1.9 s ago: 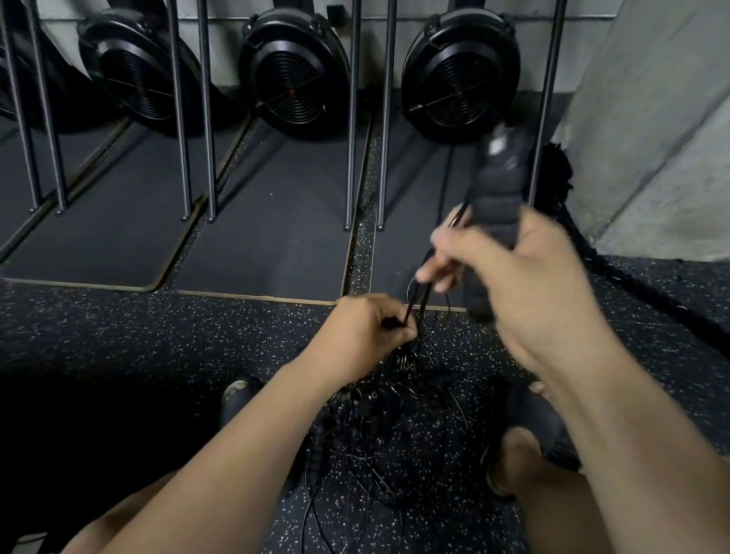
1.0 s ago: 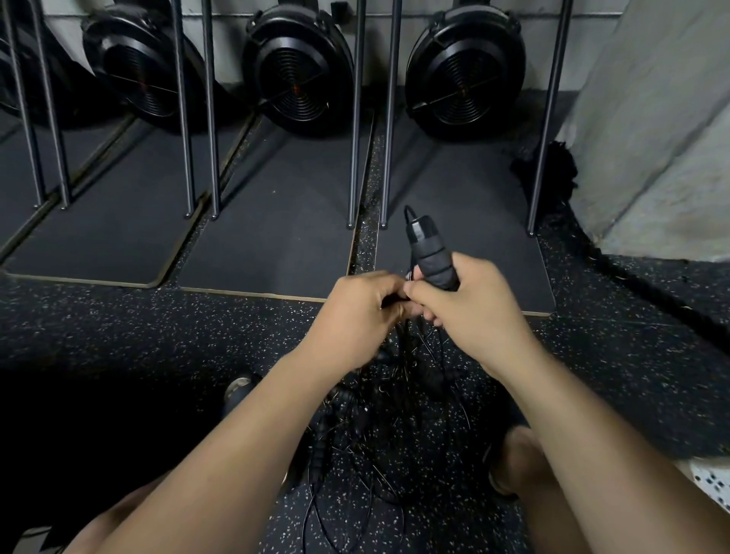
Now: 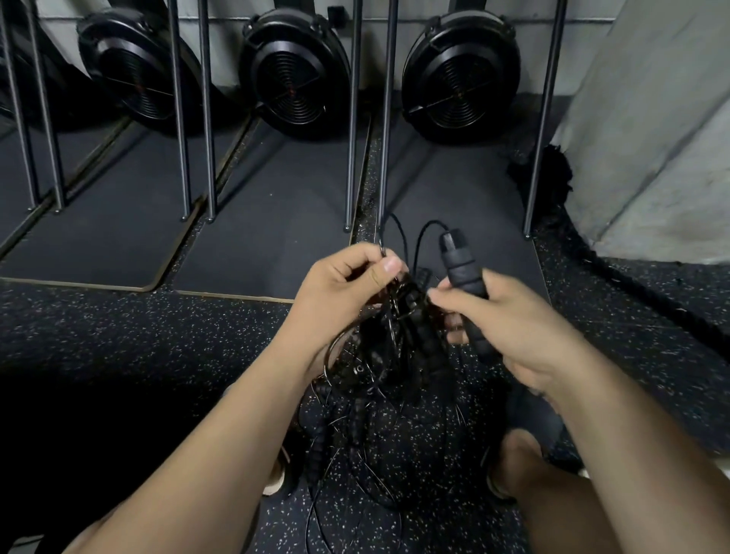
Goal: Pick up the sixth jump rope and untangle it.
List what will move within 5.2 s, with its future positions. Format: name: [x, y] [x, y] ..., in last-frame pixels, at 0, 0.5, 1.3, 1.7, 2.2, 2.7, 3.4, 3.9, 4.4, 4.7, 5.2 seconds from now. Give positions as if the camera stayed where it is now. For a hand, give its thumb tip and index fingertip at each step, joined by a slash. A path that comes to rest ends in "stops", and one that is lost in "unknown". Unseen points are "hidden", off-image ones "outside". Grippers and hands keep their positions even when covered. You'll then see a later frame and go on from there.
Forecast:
black jump rope with foam handles: [413, 318] [386, 309] [381, 302] [384, 311] [385, 307] [392, 300] [381, 298] [376, 306] [395, 305] [426, 239] [427, 235]
left hand: [396, 265]/[394, 279] [358, 237]/[368, 241] [352, 238]/[351, 262] [356, 251]/[359, 261] [360, 282]/[373, 262] [373, 290]/[364, 282] [338, 210]/[324, 267] [356, 208]/[348, 267] [320, 211]/[340, 234] [377, 231]/[389, 296] [385, 250]/[383, 305]
right hand: [430, 295]/[434, 296] [401, 301]/[402, 291] [403, 305]/[408, 299] [401, 309]/[413, 301] [396, 302]/[409, 293] [408, 299]/[415, 287] [397, 272]/[406, 287] [384, 287]/[375, 272] [393, 355]/[394, 327] [395, 302]/[396, 240] [408, 270]/[405, 220]

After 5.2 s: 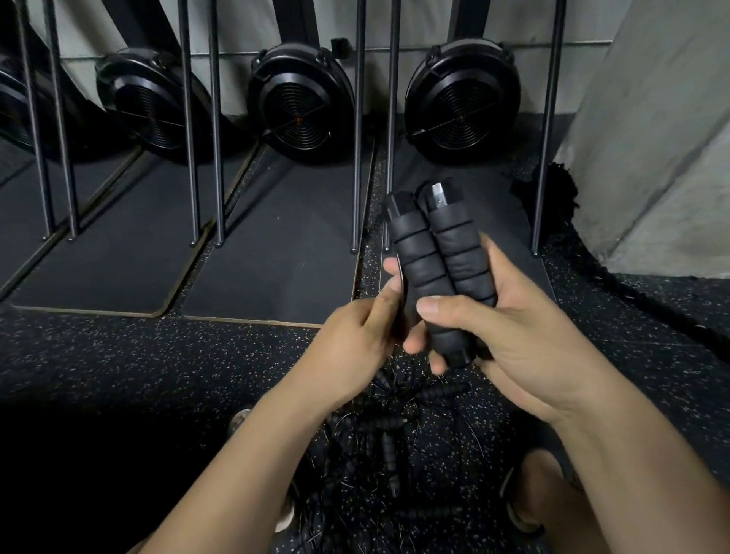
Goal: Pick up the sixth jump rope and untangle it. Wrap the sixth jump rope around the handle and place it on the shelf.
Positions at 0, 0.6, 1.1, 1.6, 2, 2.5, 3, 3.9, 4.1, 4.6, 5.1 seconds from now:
black jump rope with foam handles: [443, 268] [443, 361] [487, 266] [434, 399] [482, 262] [420, 403] [465, 291] [505, 240] [480, 291] [406, 430] [480, 246]
left hand: [400, 283]/[398, 339] [431, 331]/[408, 351] [418, 294]/[425, 335] [424, 316]/[387, 345] [422, 298]/[427, 346] [423, 326]/[392, 345] [432, 324]/[426, 355] [445, 334]/[446, 371] [442, 343]/[436, 370] [412, 335]/[395, 350] [450, 321]/[457, 363]
right hand: [426, 307]/[420, 254] [469, 411]/[440, 363] [467, 323]/[486, 261] [473, 465]/[441, 402] [461, 307]/[472, 270] [471, 471]/[420, 395] [462, 345]/[483, 291] [503, 252]/[512, 249] [477, 310]/[497, 294] [442, 452]/[432, 409] [495, 274]/[497, 261]

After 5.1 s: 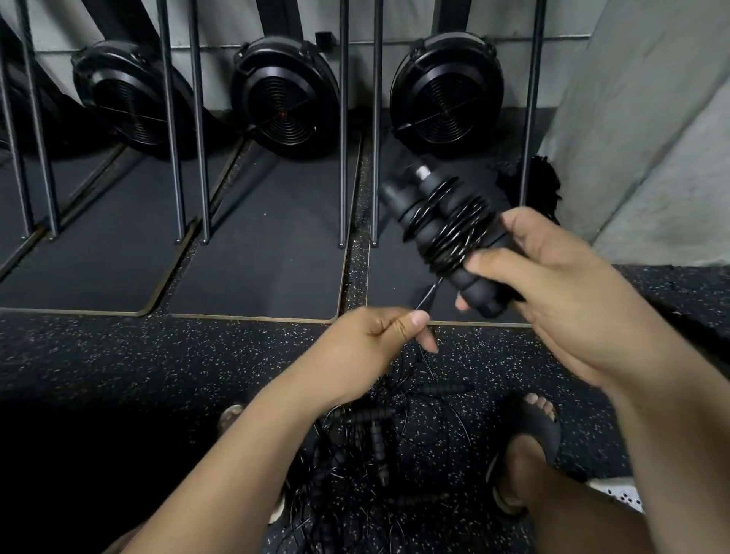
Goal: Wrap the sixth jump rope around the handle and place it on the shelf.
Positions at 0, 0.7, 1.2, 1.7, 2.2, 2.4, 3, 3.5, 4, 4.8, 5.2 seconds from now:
black jump rope with foam handles: [452, 234] [375, 394] [391, 302] [414, 266] [432, 292] [442, 272] [454, 254] [410, 261] [432, 267] [418, 280] [408, 292]
left hand: [425, 308]/[433, 348] [403, 356]/[390, 353] [372, 321]/[364, 348] [414, 311]/[421, 333] [400, 328]/[399, 351] [403, 309]/[401, 340] [397, 307]/[415, 321] [349, 274]/[369, 282] [355, 260]/[391, 272] [401, 284]/[406, 295] [395, 305]/[400, 310]
right hand: [465, 260]/[467, 248] [406, 407]/[383, 372] [434, 328]/[415, 317] [431, 301]/[432, 278] [427, 333]/[433, 290] [436, 313]/[442, 281] [432, 280]/[459, 259] [403, 302]/[435, 282] [421, 296]/[430, 281] [425, 299]/[421, 296] [425, 309]/[412, 298]

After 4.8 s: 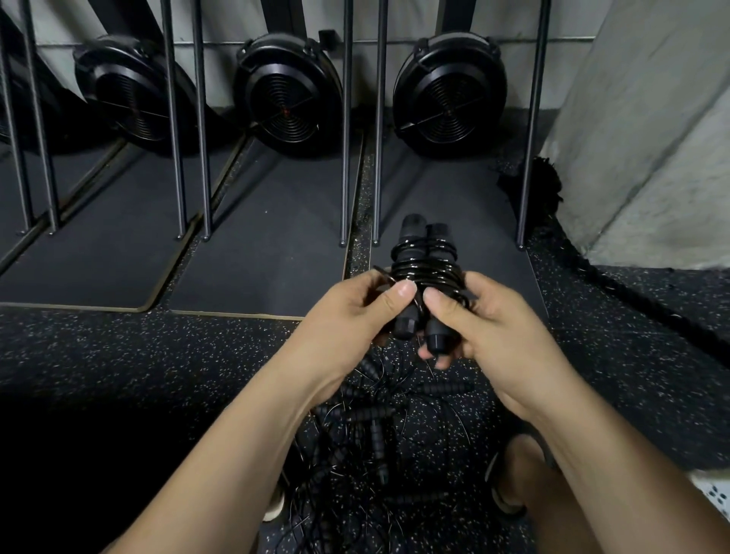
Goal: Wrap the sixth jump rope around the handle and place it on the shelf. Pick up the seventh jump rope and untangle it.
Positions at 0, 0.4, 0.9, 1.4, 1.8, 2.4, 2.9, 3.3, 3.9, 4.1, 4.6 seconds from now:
black jump rope with foam handles: [425, 278] [416, 290] [408, 292] [450, 283] outside outside outside outside hidden hidden hidden
left hand: [408, 282]/[413, 293] [402, 303]/[406, 308] [386, 308]/[392, 317] [438, 304]/[442, 242] outside outside outside outside [468, 400]/[470, 392] [441, 433]/[446, 432] [431, 408]/[430, 382]
right hand: [431, 297]/[427, 294] [431, 307]/[418, 297] [451, 303]/[463, 310] [458, 297]/[453, 307] outside outside outside outside [500, 404]/[499, 396] [473, 414]/[471, 408] [456, 402]/[452, 378]

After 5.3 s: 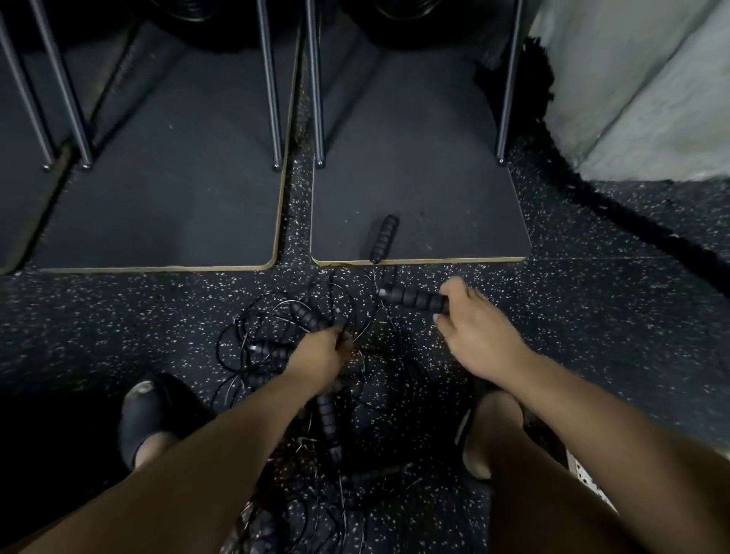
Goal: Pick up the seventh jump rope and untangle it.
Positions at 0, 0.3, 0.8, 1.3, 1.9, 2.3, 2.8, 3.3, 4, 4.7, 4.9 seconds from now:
black jump rope with foam handles: [388, 303] [359, 206] [233, 157] [140, 355] [349, 135] [363, 245] [168, 308] [398, 221] [234, 317] [375, 221] [529, 168]
left hand: [346, 340]/[346, 344] [304, 336]/[307, 350] [182, 285]/[197, 323] [47, 115]/[129, 195] [262, 387]/[292, 397] [267, 344]/[256, 367] [31, 136]/[88, 212] [287, 413]/[314, 416] [204, 245]/[188, 309] [288, 376]/[325, 388] [340, 426]/[341, 431]
right hand: [439, 316]/[445, 304] [441, 234]/[463, 219] [307, 229]/[344, 81] [136, 414]/[202, 404] unknown

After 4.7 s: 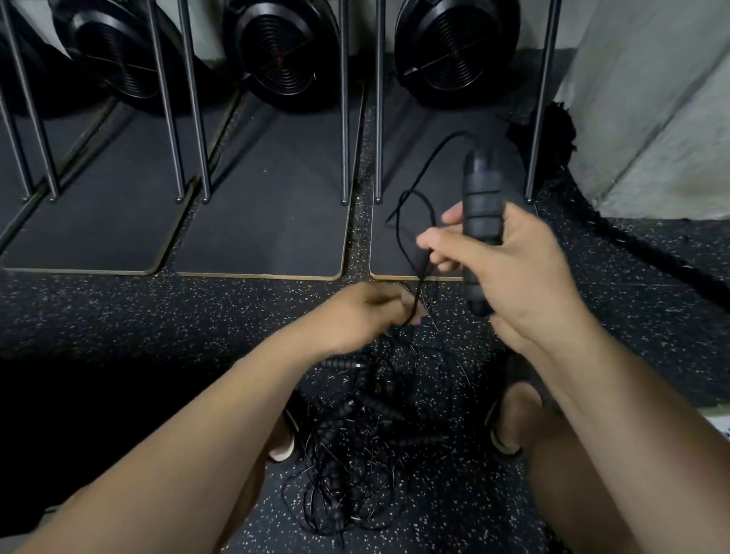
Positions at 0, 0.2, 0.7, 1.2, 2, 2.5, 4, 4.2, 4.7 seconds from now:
black jump rope with foam handles: [456, 234] [506, 219] [438, 261] [417, 253] [439, 272] [405, 264] [436, 248] [474, 238] [452, 248]
left hand: [405, 306]/[420, 315] [424, 338]/[422, 345] [398, 240]/[400, 256] [367, 241]/[388, 258] [416, 266]/[419, 275] [333, 201]/[347, 230] [389, 248]/[414, 263] [413, 268]/[447, 300] [414, 256]/[416, 275]
right hand: [428, 242]/[448, 222] [477, 210]/[504, 193] [423, 276]/[439, 261] [399, 276]/[413, 260] [433, 281]/[433, 264] [403, 290]/[409, 270] [412, 257]/[427, 237] [443, 228]/[459, 210] [437, 253]/[449, 238]

